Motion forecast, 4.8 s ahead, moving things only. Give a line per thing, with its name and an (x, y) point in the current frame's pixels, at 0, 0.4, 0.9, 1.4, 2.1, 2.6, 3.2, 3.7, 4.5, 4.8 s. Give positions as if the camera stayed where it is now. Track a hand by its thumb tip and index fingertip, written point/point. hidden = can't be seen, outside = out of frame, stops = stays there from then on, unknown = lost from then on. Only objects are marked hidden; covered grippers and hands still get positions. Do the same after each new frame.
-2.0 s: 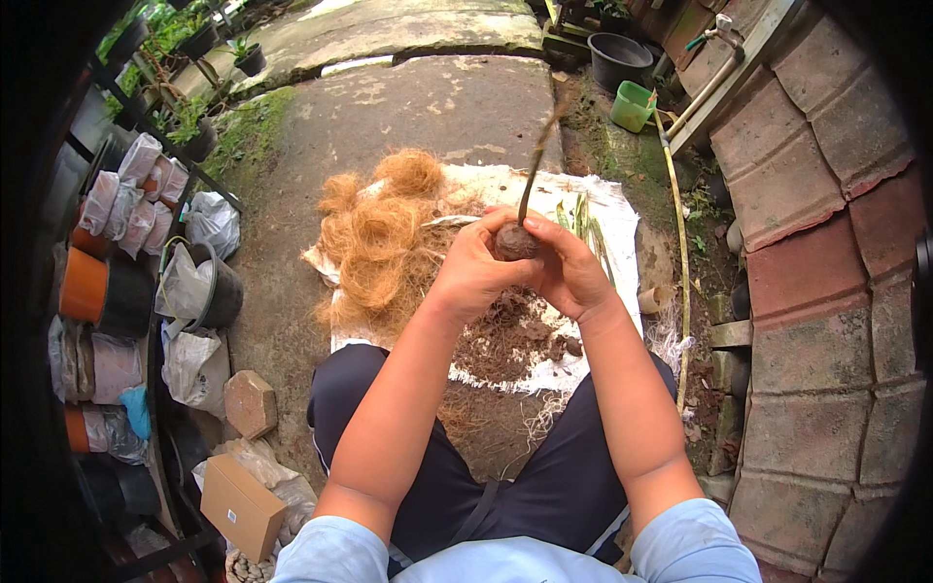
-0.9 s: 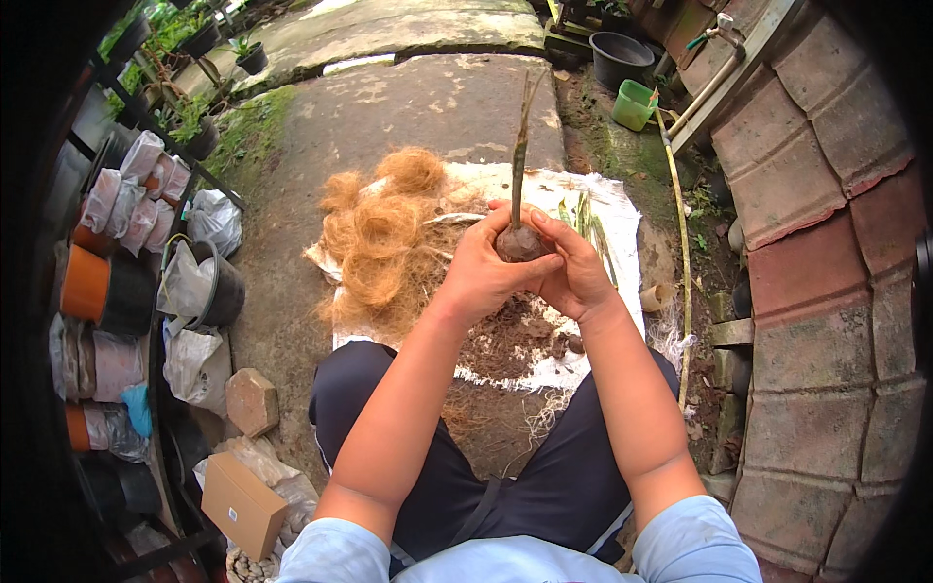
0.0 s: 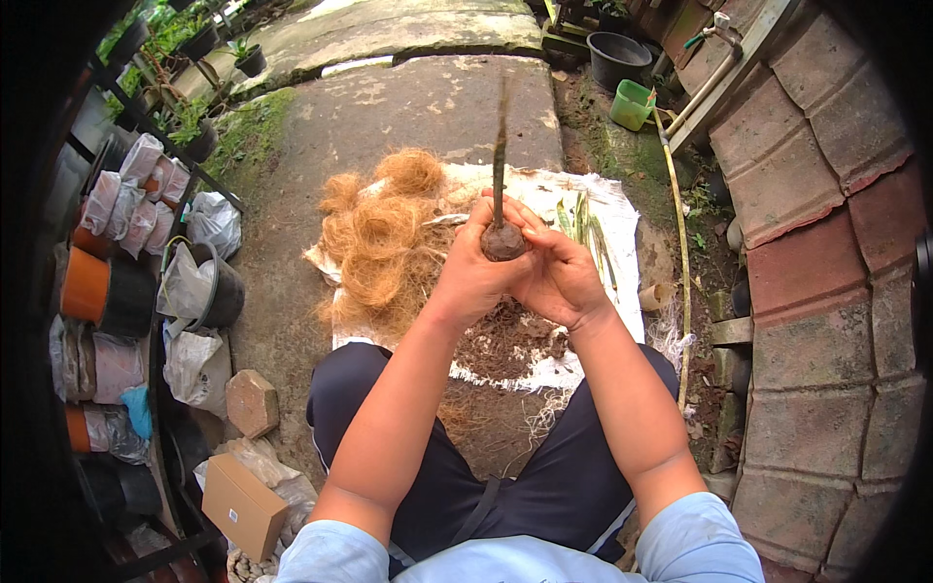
left hand: (535, 253)/(524, 210) (533, 248)/(514, 222) (537, 251)/(519, 224) (532, 252)/(519, 234) (523, 263)/(521, 223) (514, 252)/(501, 221) (511, 257)/(499, 235) (517, 264)/(506, 241) (515, 257)/(504, 233) (511, 252)/(497, 222)
right hand: (535, 221)/(489, 198) (507, 235)/(490, 203) (520, 232)/(492, 202) (500, 243)/(486, 207) (513, 226)/(487, 219) (530, 278)/(530, 286) (521, 338)/(529, 327) (519, 329)/(527, 321) (521, 289)/(526, 293) (535, 243)/(537, 250)

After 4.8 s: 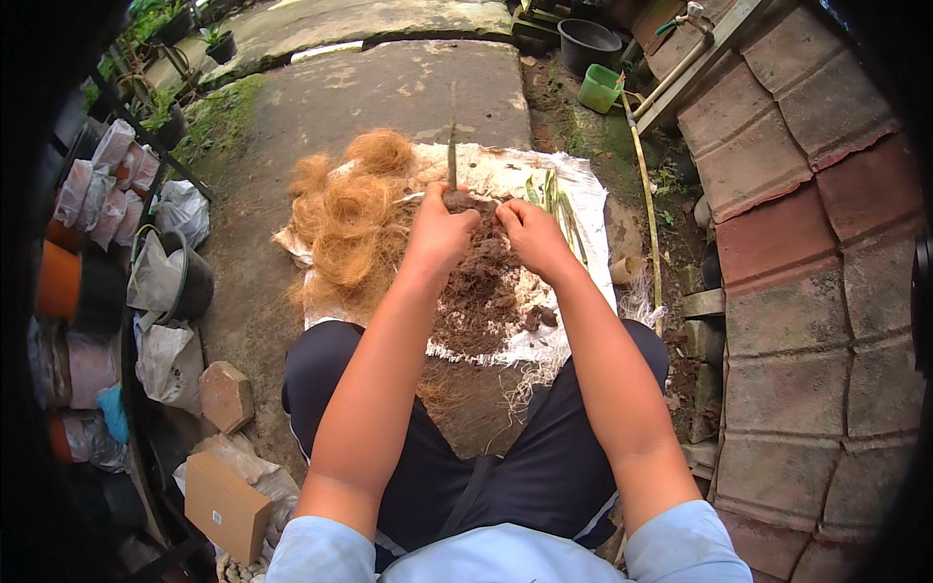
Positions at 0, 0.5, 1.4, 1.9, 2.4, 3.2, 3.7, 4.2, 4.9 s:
plant stem with soil ball: (455, 197) (457, 196) (481, 197) (486, 193) (484, 184) (475, 189) (479, 193) (492, 192) (475, 190)
small clump of soil: (496, 210) (495, 202) hidden hidden hidden (518, 201) hidden hidden hidden
left hand: (477, 218)/(462, 191) (480, 216)/(465, 187) (466, 176)/(492, 179) (473, 167)/(497, 177) (486, 178)/(496, 185) (458, 167)/(488, 169) (457, 174)/(490, 171) (472, 179)/(499, 178) (461, 181)/(483, 175)
right hand: (500, 211)/(501, 219) (494, 205)/(488, 196) (500, 187)/(500, 183) (492, 181)/(500, 190) (497, 175)/(509, 199) (523, 178)/(505, 189) (521, 168)/(483, 172) (482, 194)/(481, 170) (484, 187)/(476, 159)

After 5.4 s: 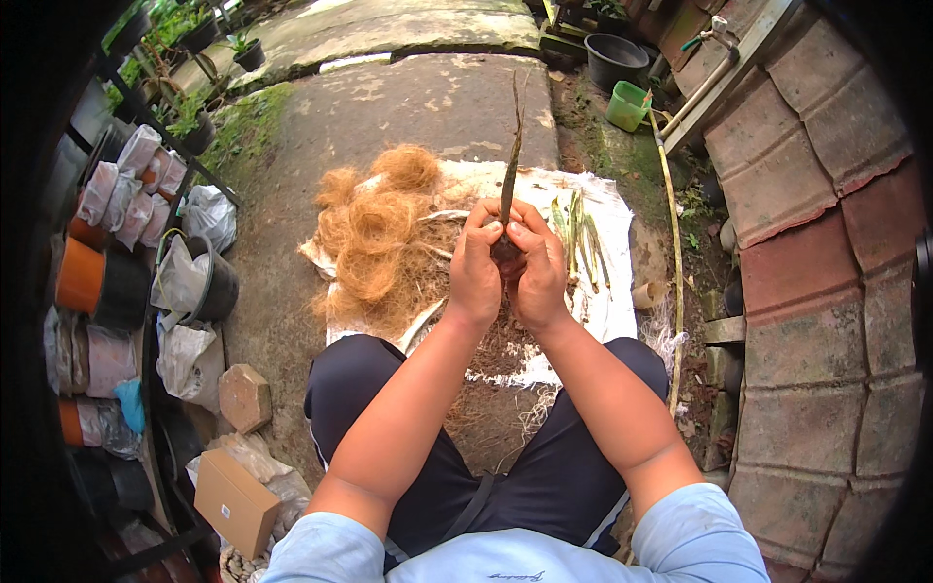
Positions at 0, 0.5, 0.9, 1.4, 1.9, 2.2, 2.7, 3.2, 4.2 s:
plant stem with soil ball: (504, 238) (492, 233) (482, 240) (486, 244) (489, 246) (499, 255) (489, 244) (491, 233) (476, 223)
left hand: (490, 224)/(514, 220) (466, 214)/(505, 219) (458, 213)/(495, 230) (467, 208)/(502, 223) (470, 206)/(520, 219) (484, 220)/(527, 234) (474, 200)/(523, 223) (479, 202)/(509, 238) (466, 208)/(490, 218)
right hand: (518, 227)/(494, 205) (507, 224)/(485, 207) (492, 235)/(476, 216) (509, 225)/(492, 210) (507, 225)/(496, 206) (512, 233)/(507, 214) (517, 230)/(488, 223) (492, 247)/(483, 212) (468, 230)/(459, 226)

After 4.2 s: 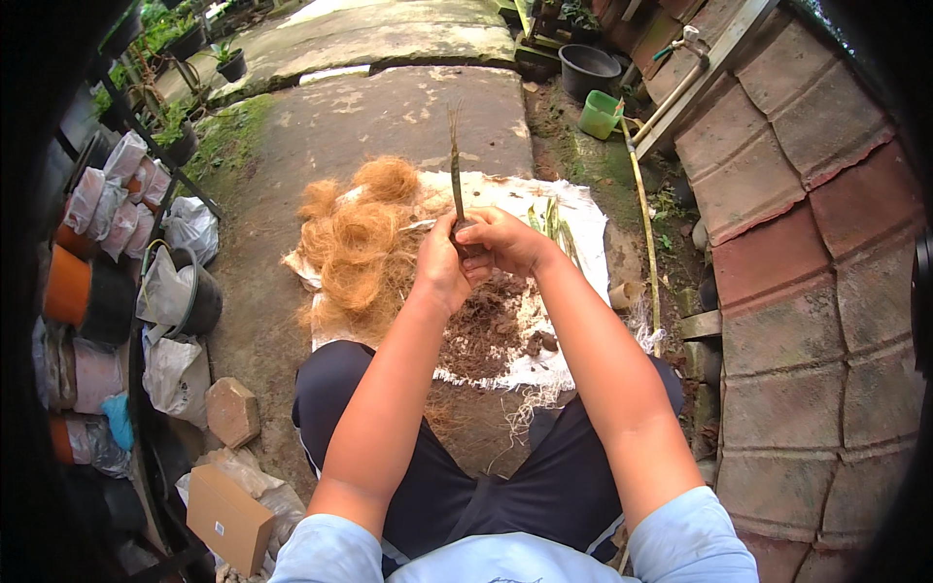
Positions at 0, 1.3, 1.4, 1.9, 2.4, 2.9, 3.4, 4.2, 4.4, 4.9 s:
plant stem with soil ball: (464, 229) (464, 238) (463, 238) (484, 233) (486, 217) (488, 224) (479, 228) (490, 229) stops
left hand: (453, 215)/(476, 224) (454, 217)/(478, 224) (453, 217)/(476, 223) (468, 217)/(494, 223) (498, 225)/(505, 199) (519, 241)/(513, 211) (506, 248)/(498, 223) (520, 246)/(513, 216) (521, 247)/(511, 223) (504, 241)/(499, 227)
right hand: (457, 235)/(447, 232) (459, 243)/(442, 230) (458, 241)/(442, 227) (470, 246)/(466, 213) (502, 204)/(484, 201) (505, 206)/(469, 201) (487, 223)/(464, 217) (507, 214)/(466, 202) (507, 221)/(467, 203) (482, 229)/(468, 209)

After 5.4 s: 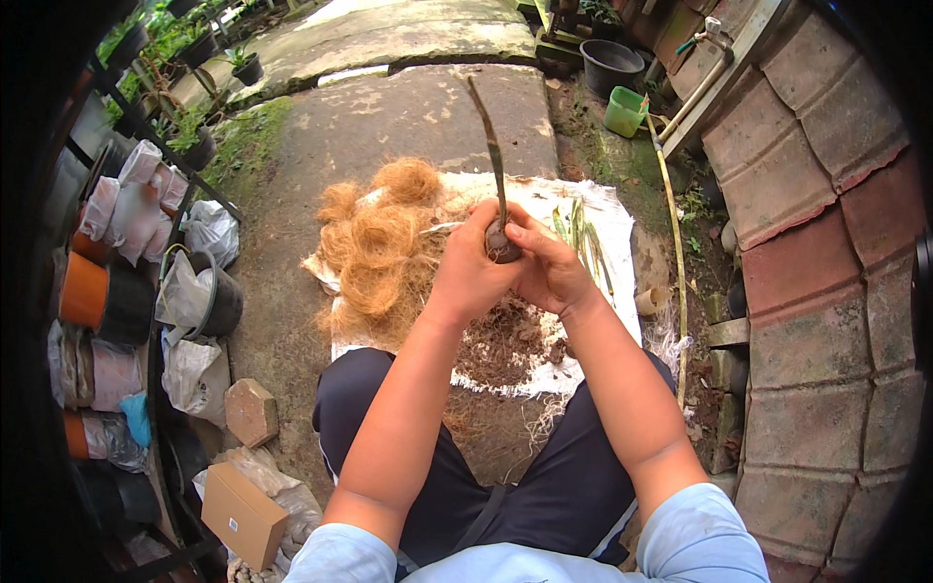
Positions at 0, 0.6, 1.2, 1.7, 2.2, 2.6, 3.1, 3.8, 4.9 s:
plant stem with soil ball: (501, 238) (495, 240) (496, 225) (486, 224) (500, 229) (505, 230) (489, 231) (479, 234) (477, 252)
left hand: (530, 251)/(522, 227) (521, 256)/(515, 236) (470, 201)/(508, 209) (461, 200)/(495, 206) (489, 208)/(516, 213) (494, 212)/(518, 216) (503, 214)/(506, 222) (508, 239)/(502, 237) (501, 256)/(496, 262)
right hand: (511, 225)/(476, 207) (498, 231)/(477, 224) (483, 226)/(486, 209) (476, 234)/(479, 202) (510, 211)/(489, 213) (515, 216)/(492, 210) (537, 193)/(486, 222) (504, 323)/(509, 328) (497, 329)/(498, 325)

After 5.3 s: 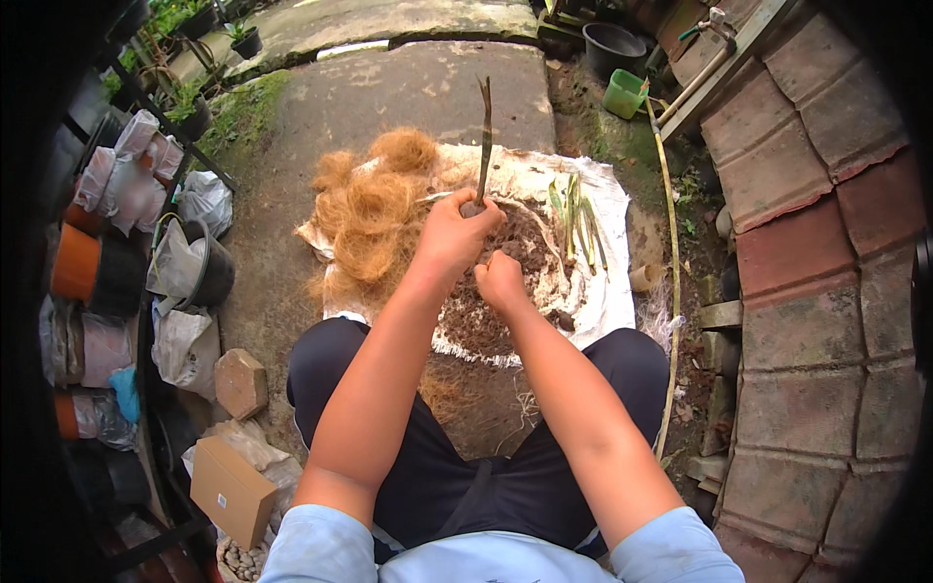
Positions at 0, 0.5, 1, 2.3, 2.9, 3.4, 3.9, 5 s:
plant stem with soil ball: (475, 207) (466, 201) (485, 196) (510, 197) (482, 187) (512, 193) (513, 202) (503, 192)
dark lump of soil: hidden (507, 201) (532, 201) (537, 188) (551, 184) hidden hidden hidden
left hand: (499, 213)/(494, 213) (492, 208)/(485, 201) (486, 193)/(490, 184) (501, 176)/(520, 180) (469, 159)/(494, 167) (503, 171)/(522, 181) (510, 174)/(521, 185) (535, 204)/(528, 186)
right hand: (479, 268)/(490, 267) (514, 188)/(515, 191) (530, 195)/(523, 177) (553, 176)/(541, 168) (554, 179)/(548, 167) (531, 186)/(534, 181) (550, 199)/(545, 192) (536, 182)/(499, 177)

